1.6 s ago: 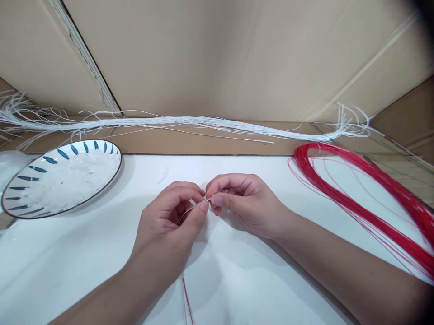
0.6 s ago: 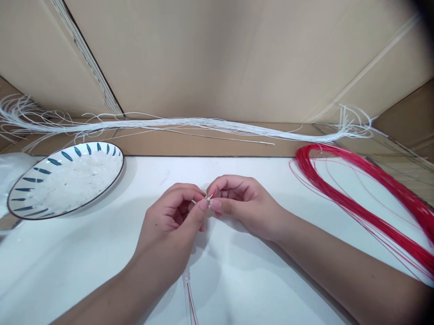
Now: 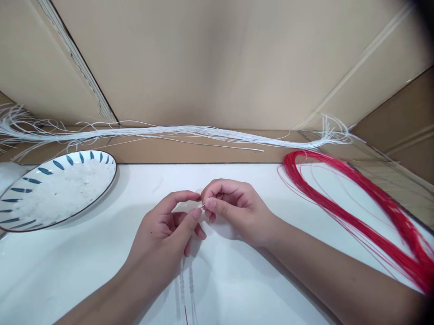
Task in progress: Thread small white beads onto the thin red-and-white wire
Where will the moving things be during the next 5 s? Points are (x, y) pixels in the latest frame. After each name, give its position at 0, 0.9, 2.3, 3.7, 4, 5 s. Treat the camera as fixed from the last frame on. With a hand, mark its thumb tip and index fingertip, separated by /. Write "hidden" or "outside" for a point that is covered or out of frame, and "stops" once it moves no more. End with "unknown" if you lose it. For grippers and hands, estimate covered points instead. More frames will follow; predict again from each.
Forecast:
red-and-white beaded wire: (186, 264) (182, 261) (176, 268) (171, 271) (170, 272) (171, 279)
left hand: (203, 204)/(201, 201) (204, 204)/(204, 208) (198, 202)/(195, 214) (199, 215)/(194, 231) stops
right hand: (201, 201)/(206, 210) (198, 202)/(205, 207) (209, 197)/(211, 201) (205, 207)/(203, 206) (203, 204)/(202, 206) (206, 200)/(206, 205)

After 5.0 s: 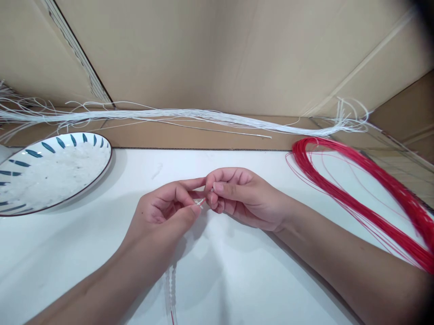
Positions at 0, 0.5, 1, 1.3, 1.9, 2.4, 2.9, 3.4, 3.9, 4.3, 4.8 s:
red-and-white beaded wire: (172, 269) (172, 269) (173, 269) (173, 269) (177, 266) (176, 266) (176, 266) (196, 253) (195, 258) (198, 263) (203, 255)
small white bead: (212, 189) (208, 194) (206, 196) (205, 197) (204, 199) (206, 197) (207, 196) (207, 191) hidden hidden hidden
left hand: (203, 200)/(195, 218) (203, 201)/(196, 218) (205, 198)/(197, 216) (203, 200)/(195, 218) (205, 200)/(200, 216) (205, 201)/(202, 215) (207, 201)/(204, 215) (212, 198)/(209, 205) (211, 196)/(207, 209) (213, 192)/(204, 189) (206, 206)/(208, 190)
right hand: (212, 185)/(211, 191) (207, 190)/(206, 194) (205, 194)/(204, 194) (204, 196)/(205, 197) (204, 201)/(205, 199) (206, 197)/(212, 194) (207, 196)/(212, 192) (207, 192)/(216, 180) (204, 197)/(203, 181) (205, 202)/(211, 203) (208, 182)/(213, 185)

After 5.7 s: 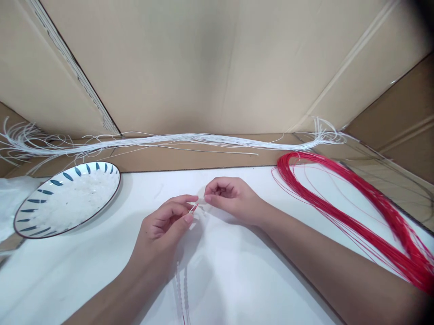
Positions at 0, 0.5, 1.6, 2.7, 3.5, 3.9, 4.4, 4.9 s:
red-and-white beaded wire: (180, 271) (180, 273) (174, 278) stops
left hand: (193, 210)/(193, 225) (193, 213)/(192, 229) (193, 224)/(188, 241) (196, 224)/(193, 241) stops
right hand: (202, 200)/(206, 202) (212, 216)/(208, 219) (199, 215)/(200, 212) (199, 219)/(200, 214) stops

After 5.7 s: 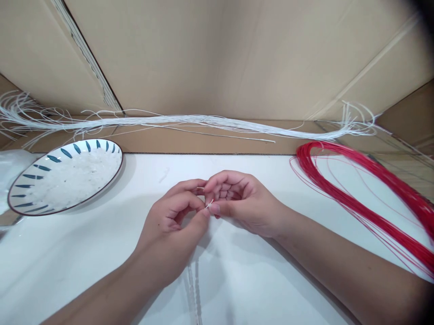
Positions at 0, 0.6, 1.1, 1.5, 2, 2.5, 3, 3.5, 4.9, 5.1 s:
red-and-white beaded wire: (193, 269) (209, 262) (208, 259) (199, 258) (195, 263) (192, 264) (190, 269) (191, 267) stops
small white bead: hidden hidden hidden hidden hidden hidden hidden (213, 190) (215, 196) (214, 199)
left hand: (209, 205)/(209, 222) (217, 201)/(215, 216) (211, 224)/(221, 200) (212, 196)/(211, 213) (209, 199)/(211, 215) (207, 198)/(210, 215) (205, 200)/(206, 218) (207, 201)/(207, 220) (209, 202)/(210, 219) (207, 202)/(211, 219)
right hand: (209, 215)/(209, 194) (212, 198)/(215, 179) (221, 189)/(230, 175) (213, 201)/(224, 183) (209, 207)/(225, 187) (212, 198)/(220, 186) (221, 201)/(209, 198) (212, 189)/(215, 192) (217, 193)/(219, 195) (215, 197)/(217, 196)

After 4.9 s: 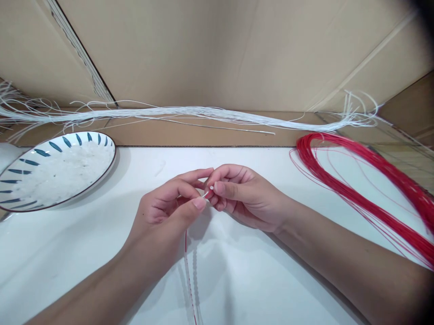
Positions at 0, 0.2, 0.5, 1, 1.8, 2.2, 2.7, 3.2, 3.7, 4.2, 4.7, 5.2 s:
red-and-white beaded wire: (189, 260) (189, 262) (189, 264) (191, 268) (205, 254) (202, 256) (207, 258) (210, 255) (197, 262) (194, 258) (184, 261) (183, 266)
left hand: (206, 195)/(206, 213) (204, 195)/(207, 212) (205, 200)/(210, 214) (206, 202)/(213, 217) (208, 197)/(214, 207) (206, 198)/(213, 212) (210, 197)/(213, 211) (216, 193)/(207, 196) (198, 229)/(210, 196) (207, 193)/(207, 208) (197, 195)/(196, 211) (200, 197)/(198, 214)
right hand: (213, 185)/(215, 187) (211, 189)/(214, 189) (211, 194)/(215, 188) (213, 193)/(222, 183) (212, 187)/(219, 170) (208, 197)/(208, 167) (207, 206)/(201, 172) (211, 188)/(213, 195) (218, 169)/(220, 179) (202, 193)/(206, 196) (210, 184)/(216, 189) (210, 187)/(215, 188)

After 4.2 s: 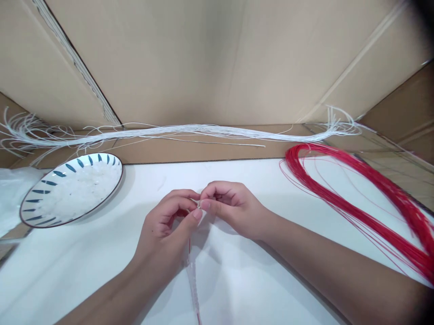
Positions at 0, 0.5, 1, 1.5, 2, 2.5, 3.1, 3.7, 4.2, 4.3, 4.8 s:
red-and-white beaded wire: (191, 264) (183, 267) (182, 271) (183, 273) (183, 272) (181, 273) (182, 273) (186, 271) (186, 271) (188, 268) (207, 260)
small white bead: hidden hidden (205, 202) (204, 202) (205, 207) (204, 210) (203, 210) (203, 212) (202, 212) (202, 212) hidden
left hand: (202, 206)/(201, 219) (193, 208)/(193, 223) (196, 210)/(194, 225) (198, 214)/(198, 231) (198, 215)/(198, 233) (198, 217)/(197, 235) (198, 216)/(198, 233) (201, 214)/(202, 230) (201, 214)/(201, 229) (201, 213)/(201, 226) (207, 212)/(211, 224)
right hand: (196, 207)/(201, 209) (206, 197)/(211, 202) (204, 201)/(208, 202) (206, 203)/(202, 198) (204, 208)/(202, 205) (203, 210)/(203, 210) (203, 209)/(202, 208) (203, 212)/(203, 209) (203, 211)/(200, 210) (201, 210)/(200, 209) (202, 202)/(207, 187)

